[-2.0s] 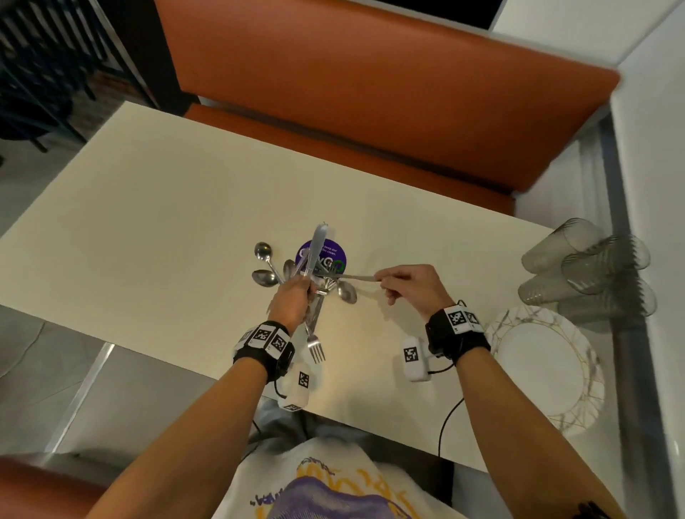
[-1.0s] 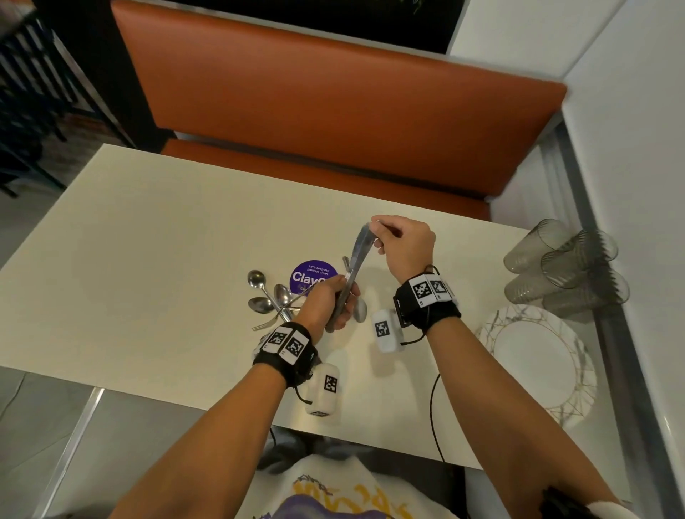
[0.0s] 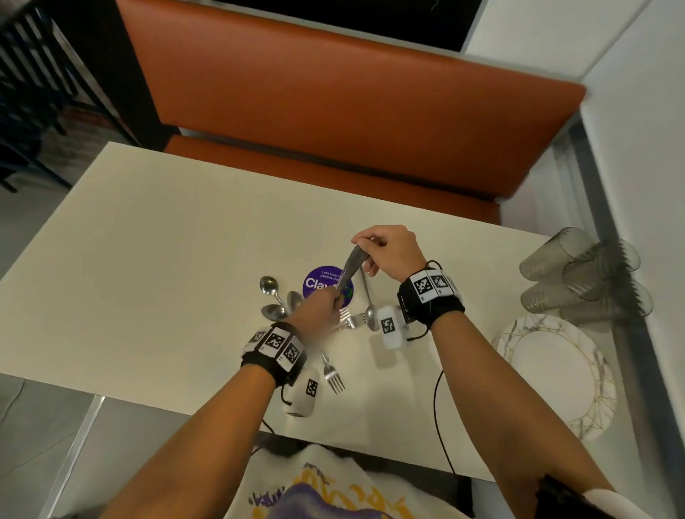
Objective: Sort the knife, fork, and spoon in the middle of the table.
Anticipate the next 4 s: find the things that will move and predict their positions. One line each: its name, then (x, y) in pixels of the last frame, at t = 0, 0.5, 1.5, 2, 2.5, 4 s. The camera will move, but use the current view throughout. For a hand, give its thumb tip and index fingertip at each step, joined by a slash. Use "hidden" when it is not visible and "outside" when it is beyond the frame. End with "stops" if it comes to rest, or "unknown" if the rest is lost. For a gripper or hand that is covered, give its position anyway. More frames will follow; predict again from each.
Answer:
silver table knives: (348, 272) (260, 196) (282, 191) (316, 202) (320, 205) (286, 226)
silver table knife: (349, 272) (309, 254) (318, 256) (340, 265) (340, 266) hidden
left hand: (335, 293)/(336, 306) (307, 254)/(303, 269) (290, 251)/(297, 250) (316, 262)/(318, 258) (311, 261)/(314, 259) (260, 299)/(258, 303)
right hand: (363, 239)/(356, 240) (334, 218)/(330, 218) (347, 260)/(345, 263) (364, 277)/(366, 270) (367, 278)/(368, 273) (299, 325)/(298, 321)

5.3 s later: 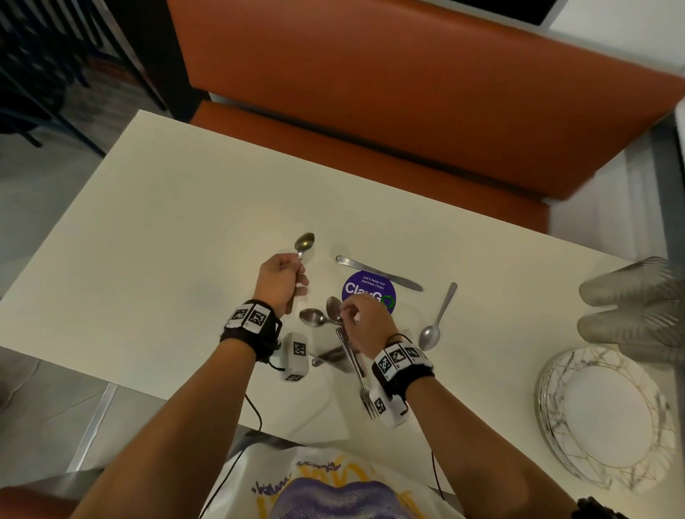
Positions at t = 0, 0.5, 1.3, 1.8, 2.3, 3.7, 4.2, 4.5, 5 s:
silver spoon: (299, 257) (310, 282) (296, 292) (286, 277) (313, 276) (268, 255) (342, 242) (357, 244) (368, 275)
silver spoon: (336, 312) (336, 312) (336, 309) (350, 269) (314, 275) hidden hidden hidden hidden
silver spoon: (319, 319) (319, 319) (319, 319) (319, 319) (319, 319) (299, 278) (346, 242) (358, 248) (368, 275)
left hand: (294, 263)/(301, 264) (305, 275)/(319, 280) (302, 313)/(298, 305) (290, 285)/(284, 289) (313, 266)/(321, 270) (261, 270)/(273, 275) (330, 256)/(339, 262) (340, 261)/(354, 266) (362, 274)/(374, 285)
right hand: (344, 309)/(343, 309) (327, 245)/(327, 244) (339, 297)/(339, 295) (368, 243)/(369, 237) (336, 240)/(337, 238) (306, 273)/(304, 271) (368, 226)/(371, 225) (381, 236)/(383, 237) (402, 247)/(398, 236)

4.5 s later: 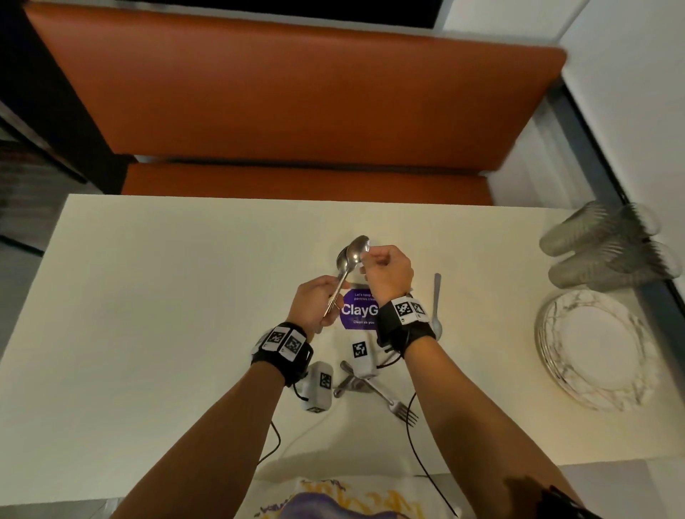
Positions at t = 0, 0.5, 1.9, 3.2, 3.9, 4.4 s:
silver spoon: (341, 266) (370, 295) (436, 296) (459, 314) (396, 305) (386, 301)
silver spoon: (347, 271) (367, 294) hidden hidden hidden hidden
silver spoon: (436, 307) (436, 307) (484, 290) (471, 316) hidden hidden
left hand: (333, 288)/(347, 289) (359, 295)/(372, 301) (404, 312)/(415, 316) (418, 327)/(435, 326) (348, 309)/(349, 304) (343, 307)/(344, 303)
right hand: (364, 253)/(366, 253) (387, 258)/(380, 248) (454, 292)/(445, 293) (449, 280)/(438, 278) (423, 307)/(415, 299) (414, 304)/(411, 299)

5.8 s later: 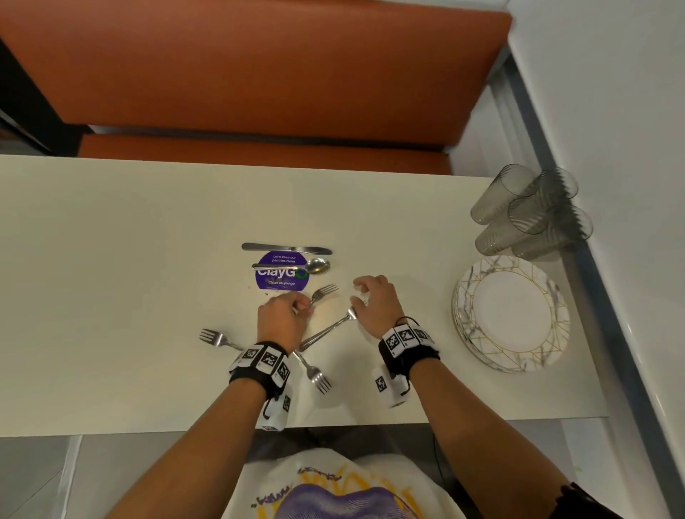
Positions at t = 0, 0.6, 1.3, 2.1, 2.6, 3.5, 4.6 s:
silver fork: (312, 300) (326, 281) (317, 276) (338, 275) (322, 277) (197, 317) (256, 320)
silver fork: (330, 329) (330, 329) (329, 325) (341, 267) (324, 273) hidden hidden
silver fork: (309, 369) (309, 369) (309, 369) (309, 369) (309, 369) (308, 328) (307, 294)
left hand: (313, 306)/(311, 306) (325, 297)/(335, 299) (307, 290)/(320, 294) (323, 280)/(341, 281) (312, 291)/(325, 302) (182, 332)/(202, 340) (239, 334)/(248, 345)
right hand: (354, 299)/(354, 284) (348, 255)/(344, 254) (357, 309)/(352, 307) (356, 256)/(351, 250) (335, 260)/(332, 254) (277, 351)/(282, 339) (268, 320)/(270, 304)

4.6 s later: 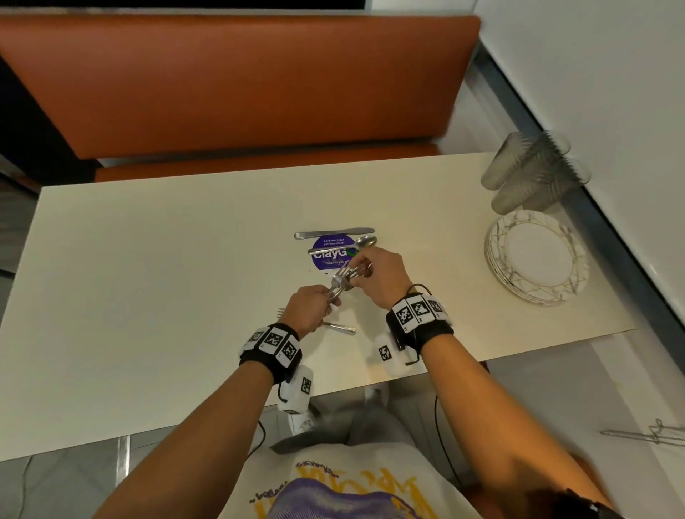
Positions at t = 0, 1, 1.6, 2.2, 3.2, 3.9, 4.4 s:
silver fork: (340, 285) (278, 280) (250, 288) (301, 285) (345, 261) (355, 257) (355, 257)
silver fork: (332, 325) (332, 325) (294, 300) (302, 279) hidden hidden hidden
left hand: (327, 299)/(338, 307) (271, 298)/(284, 307) (247, 307)/(262, 312) (297, 280)/(314, 288) (327, 280)/(328, 272) (325, 271)/(327, 263) (329, 269)/(325, 258)
right hand: (352, 282)/(352, 267) (315, 292)/(308, 290) (305, 303)/(303, 303) (307, 262)/(317, 257) (372, 249)/(369, 246) (379, 258)/(382, 254) (375, 256)/(381, 253)

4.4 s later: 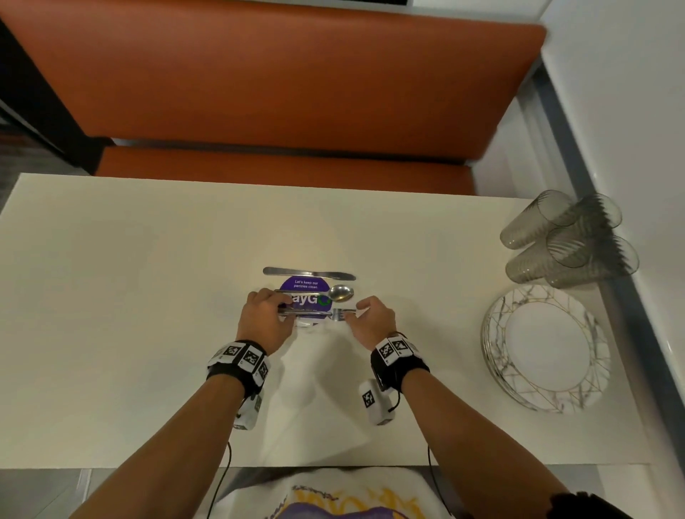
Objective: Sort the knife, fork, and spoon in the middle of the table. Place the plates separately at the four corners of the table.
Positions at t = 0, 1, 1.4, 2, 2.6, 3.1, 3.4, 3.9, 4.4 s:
silver fork: (319, 314) (338, 317) stops
stack of marbled plates: (546, 349) (546, 349) (545, 348) (506, 342) (373, 304) (301, 291) (276, 269) (280, 268) (297, 270)
white marbled plate: (548, 347) (548, 347) (547, 346) (507, 340) (376, 298) (379, 270) (422, 241) (410, 250) (404, 238)
white marbled plate: hidden hidden hidden hidden hidden (301, 288) (276, 266) (280, 266) (297, 268)
left hand: (290, 318)/(289, 304) (477, 308)/(476, 302) (512, 316)/(487, 291) (473, 313)/(456, 303) (318, 272)/(319, 282) (250, 266)/(248, 267) (211, 262)/(217, 265) (220, 266)/(231, 271) (239, 263)/(244, 266)
right hand: (345, 313)/(356, 308) (565, 346)/(559, 338) (584, 346)/(582, 333) (546, 338)/(565, 330) (428, 288)/(442, 280) (443, 260)/(437, 258) (476, 253)/(483, 243) (454, 262)/(463, 259) (447, 248)/(458, 244)

